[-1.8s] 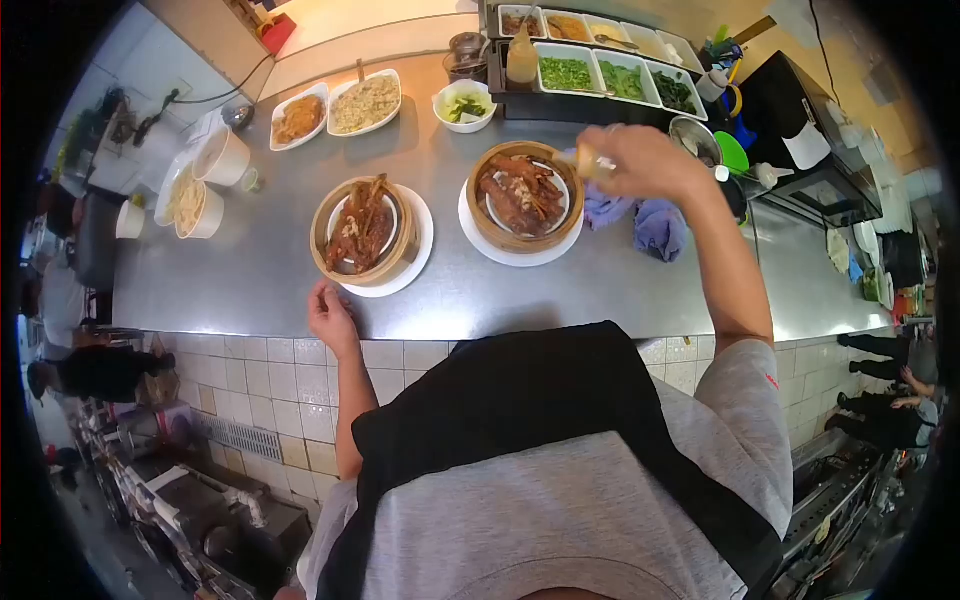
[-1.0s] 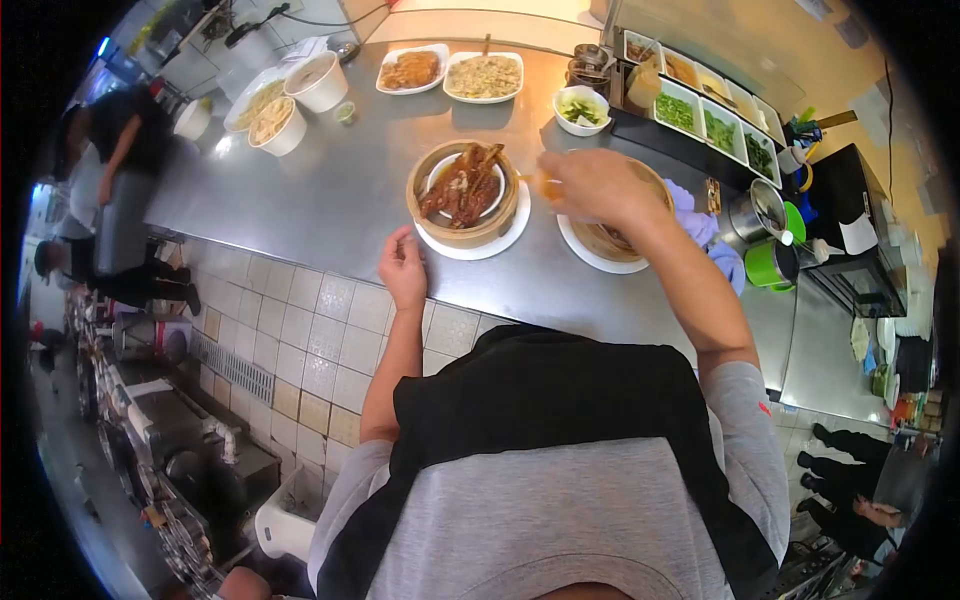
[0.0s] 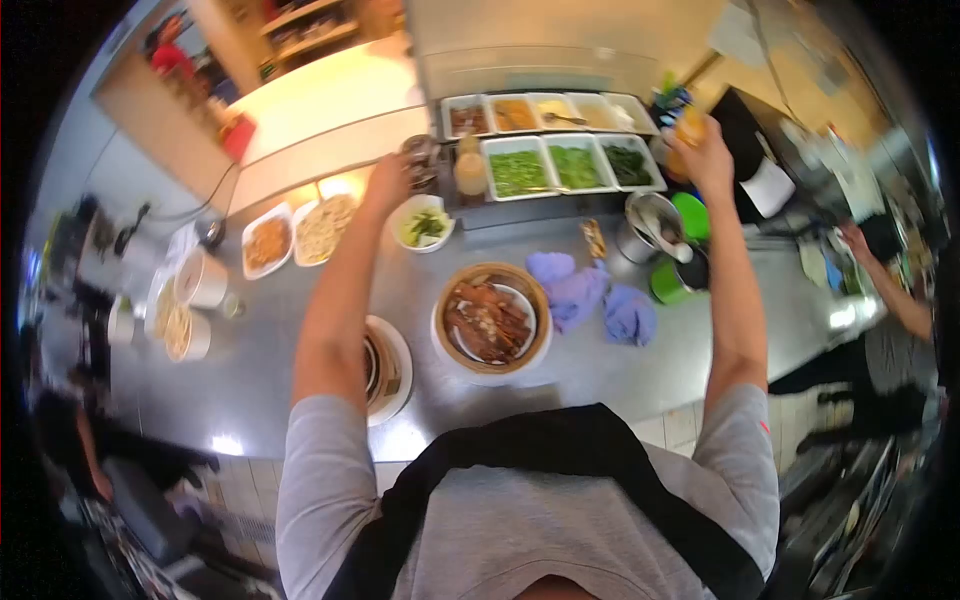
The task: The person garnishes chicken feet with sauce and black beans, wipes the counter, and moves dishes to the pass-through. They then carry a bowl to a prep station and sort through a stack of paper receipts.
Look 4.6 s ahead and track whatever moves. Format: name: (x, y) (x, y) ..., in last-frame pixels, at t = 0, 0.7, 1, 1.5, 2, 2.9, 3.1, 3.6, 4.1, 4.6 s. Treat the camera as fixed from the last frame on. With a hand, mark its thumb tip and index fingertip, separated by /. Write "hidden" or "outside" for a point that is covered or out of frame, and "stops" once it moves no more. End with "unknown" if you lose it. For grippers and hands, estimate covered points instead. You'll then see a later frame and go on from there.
orange sauce squeeze bottle: (690, 129) (670, 165) stops
small jar of black beans: (418, 171) (376, 252) (366, 279) stops
clear round jar lid: hidden (373, 239) (337, 252) (269, 401) (283, 416) (287, 430) (287, 433) (288, 433) (290, 428) (288, 425)
small condiment spoon: hidden hidden hidden (369, 248) (368, 259) (376, 269) (354, 281) (322, 362) (365, 277) (383, 271)
left hand: (411, 173)/(417, 161) (367, 238)/(370, 235) (323, 248)/(326, 243) (255, 413)/(254, 407) (269, 428)/(268, 423) (274, 445)/(272, 439) (274, 448)/(272, 443) (275, 448)/(273, 443) (277, 442)/(275, 437) (276, 439)/(274, 434)
right hand: (671, 134)/(698, 117) (647, 129)/(656, 110) (419, 203)/(408, 195) (384, 247)/(388, 244) (379, 251)/(385, 246) (377, 257)/(382, 259) (358, 268)/(361, 272) (341, 358)/(342, 353) (378, 271)/(383, 270) (388, 255)/(392, 255)

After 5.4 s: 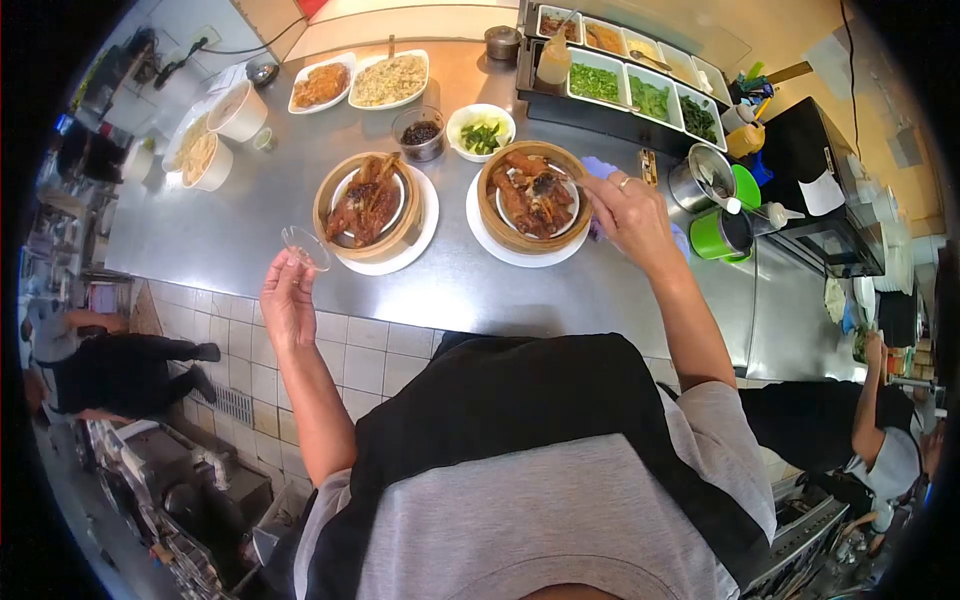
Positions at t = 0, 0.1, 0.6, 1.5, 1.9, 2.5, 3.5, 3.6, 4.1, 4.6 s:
clear round jar lid: (306, 249) (305, 242) (340, 112) (443, 126) (451, 104) (442, 101) stops
small condiment spoon: (567, 178) (569, 179) (440, 111) hidden hidden hidden hidden hidden hidden (454, 94)
bamboo steamer of chicken feet on white plate: (535, 196) (535, 196) (535, 196) (535, 196) (535, 196) (537, 202) (366, 154) (299, 169) (248, 283) (256, 229)
purple cleaning cloth: (600, 177) (600, 177) (600, 177) (600, 177) (600, 177) (600, 177) (600, 177) (605, 184) (634, 227) (629, 231)
left hand: (291, 259)/(290, 249) (289, 255)/(288, 245) (321, 118)/(323, 114) (426, 113)/(425, 115) (449, 93)/(457, 69) (476, 193)/(484, 193) (297, 179)/(318, 157) (249, 200)/(265, 174) (232, 316)/(235, 304) (237, 302)/(241, 294)
right hand: (592, 196)/(587, 184) (599, 198)/(595, 185) (465, 104)/(469, 106) (569, 128)/(580, 125) (613, 238)/(612, 240) (593, 213)/(580, 202) (591, 169)/(595, 148) (603, 185)/(611, 170) (636, 241)/(648, 229) (581, 266)/(585, 255)

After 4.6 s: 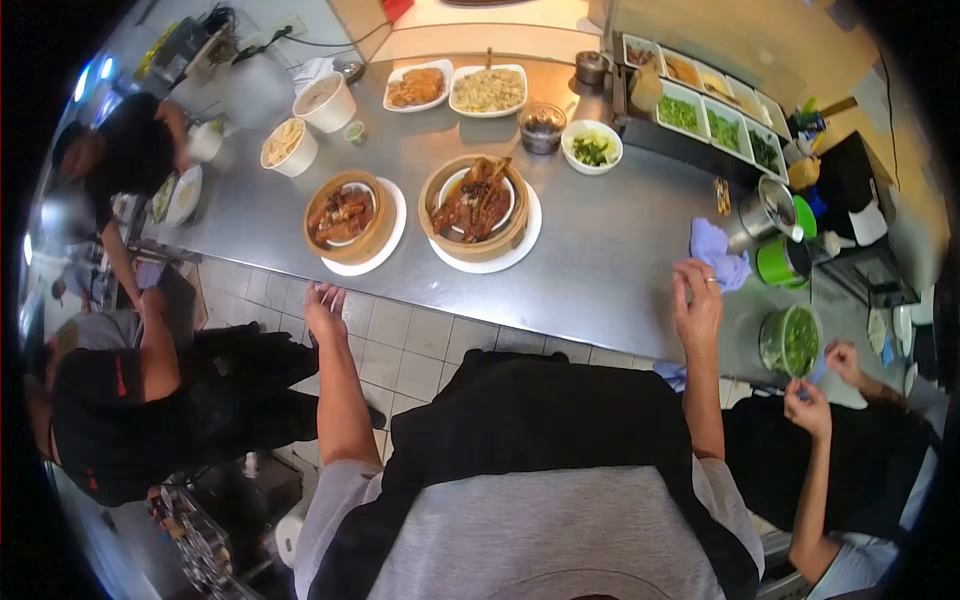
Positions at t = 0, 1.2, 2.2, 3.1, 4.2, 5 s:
wooden clothespin: hidden hidden (485, 348) (498, 348) (410, 159) (410, 159)
white dish of fried cutlet: (417, 87) (417, 87) (417, 87) (417, 87) (417, 87) (450, 43)
white dish of fried rice: (487, 90) (487, 90) (487, 90) (487, 90) (496, 93) (520, 44)
left hand: (315, 287)/(318, 281) (413, 340)/(411, 320) (410, 342)/(410, 322) (409, 339)/(410, 316) (308, 157)/(313, 153) (432, 53)/(429, 48)
right hand: (675, 280)/(678, 270) (508, 354)/(512, 340) (478, 363)/(484, 354) (501, 371)/(504, 374) (444, 125)/(450, 121) (498, 54)/(502, 56)

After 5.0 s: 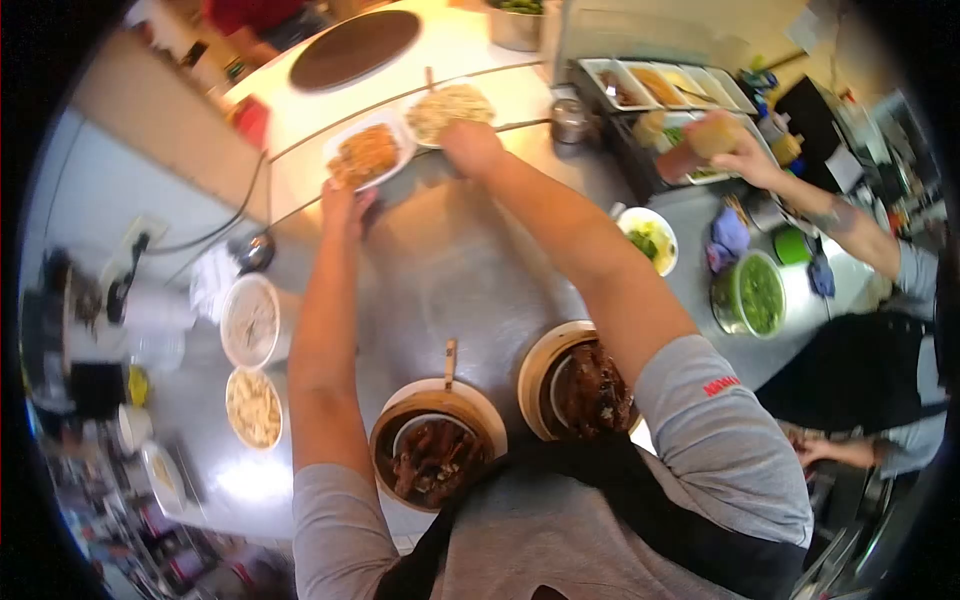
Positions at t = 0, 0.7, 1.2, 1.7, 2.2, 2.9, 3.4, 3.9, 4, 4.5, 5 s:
bamboo steamer of chicken feet on white plate: (435, 453) (435, 453) (432, 449) (414, 297) (391, 248) (413, 231) (492, 207) stops
bamboo steamer of chicken feet on white plate: (582, 387) (582, 387) (582, 387) (582, 387) (582, 387) (582, 387) (582, 387) (594, 386) (599, 385) (613, 382) (613, 381)
purple cleaning cloth: (727, 237) (727, 237) (755, 232) (587, 112) (487, 182) (738, 345) (721, 357) (721, 369) stops
wooden clothespin: (450, 363) (450, 363) (448, 353) (429, 212) (420, 171) (416, 157) hidden hidden hidden hidden hidden
white dish of fried cutlet: (367, 153) (362, 129) stops
metal tongs: hidden hidden hidden hidden hidden hidden hidden hidden hidden (770, 186) (734, 319)
left hand: (353, 179)/(339, 171) (345, 481)/(338, 467) (430, 488)/(423, 478) (412, 356)/(406, 350) (387, 308)/(368, 302) (411, 274)/(402, 278) (499, 332)/(494, 316) (546, 426)/(546, 408) (555, 425)/(552, 404) (576, 421)/(555, 399) (576, 424)/(558, 396)
right hand: (453, 150)/(456, 148) (803, 258)/(800, 260) (774, 208)/(774, 213) (615, 51)/(604, 51) (449, 205)/(444, 194) (789, 354)/(781, 319) (701, 397)/(700, 378) (789, 275)/(787, 269) (812, 237)/(809, 235) (779, 195)/(778, 191) (766, 325)/(757, 311)

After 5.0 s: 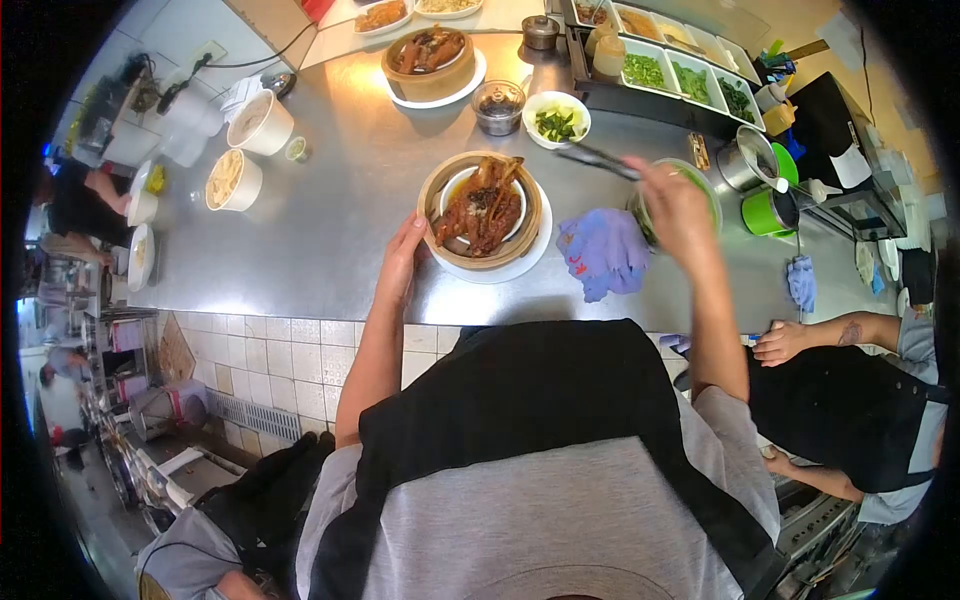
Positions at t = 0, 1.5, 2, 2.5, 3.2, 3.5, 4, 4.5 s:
metal tongs: (598, 159) (535, 168) (550, 188) (567, 177) (536, 167) (536, 148) (534, 197) (564, 176)
left hand: (420, 219)/(428, 209) (423, 220)/(429, 210) (450, 178)/(458, 168) (458, 177)/(467, 168) (455, 180)/(466, 173) (454, 180)/(463, 173) (452, 183)/(458, 176) (405, 192)/(405, 180)
right hand: (648, 186)/(631, 161) (589, 155)/(557, 146) (608, 181)/(580, 169) (624, 175)/(595, 158) (558, 143)/(539, 148) (559, 119)/(538, 125) (558, 177)/(554, 175) (615, 179)/(592, 161)

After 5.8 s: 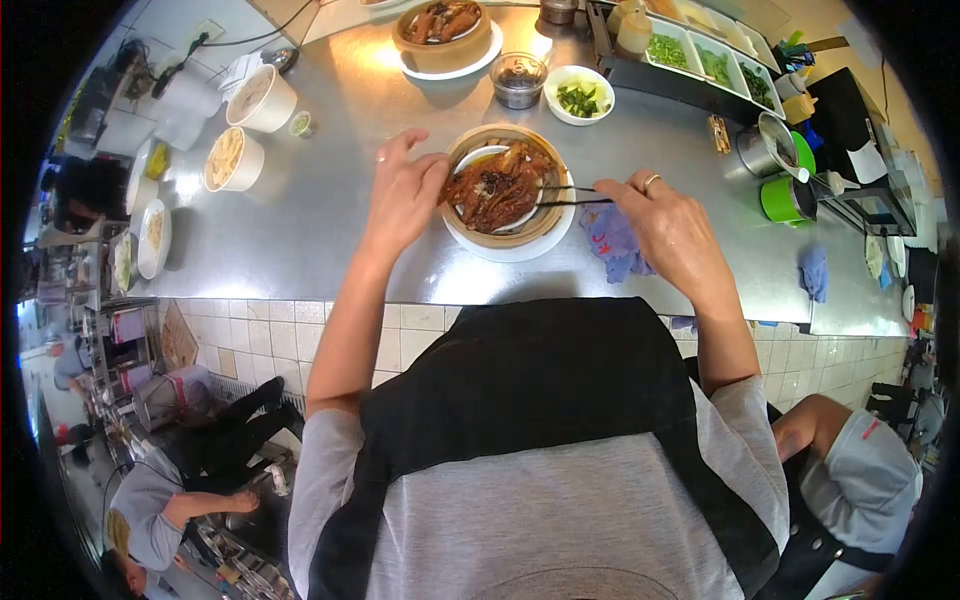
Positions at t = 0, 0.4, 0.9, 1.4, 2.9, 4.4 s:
metal tongs: (571, 195) (557, 210) (575, 197) (597, 176) (544, 212) (676, 79)
left hand: (440, 167)/(442, 159) (449, 155)/(450, 164) (454, 153)/(455, 161) (461, 159)/(457, 165) (466, 148)/(461, 156) (382, 209)/(386, 193)
right hand: (635, 214)/(612, 186) (623, 229)/(597, 203) (634, 222)/(613, 194) (661, 200)/(636, 173) (615, 223)/(588, 198) (718, 94)/(699, 66)

